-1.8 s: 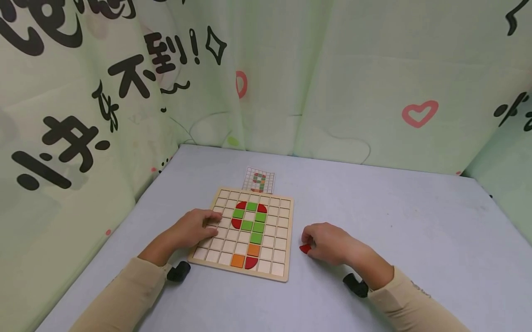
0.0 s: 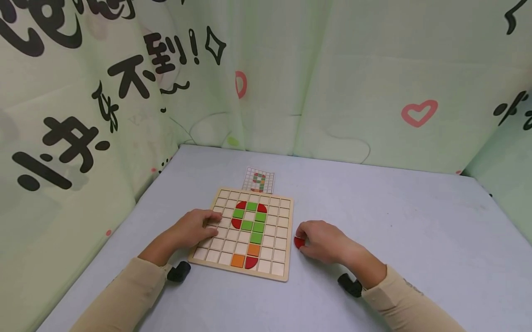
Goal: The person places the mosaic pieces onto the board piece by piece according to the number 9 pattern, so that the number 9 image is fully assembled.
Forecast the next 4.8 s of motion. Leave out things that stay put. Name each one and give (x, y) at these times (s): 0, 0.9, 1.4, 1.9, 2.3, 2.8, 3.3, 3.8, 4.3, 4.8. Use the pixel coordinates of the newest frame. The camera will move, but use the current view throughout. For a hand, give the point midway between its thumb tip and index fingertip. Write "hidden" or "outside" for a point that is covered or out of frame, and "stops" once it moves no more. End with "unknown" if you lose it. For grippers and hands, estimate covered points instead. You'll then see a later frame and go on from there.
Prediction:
red quarter-circle mosaic piece: (299, 243) (275, 241) (260, 244) (250, 247) (241, 250) (234, 254) (227, 256) (224, 258) stops
right hand: (308, 242) (283, 242) (269, 245) (258, 247) (249, 250) (244, 253) (237, 254) (235, 257) stops

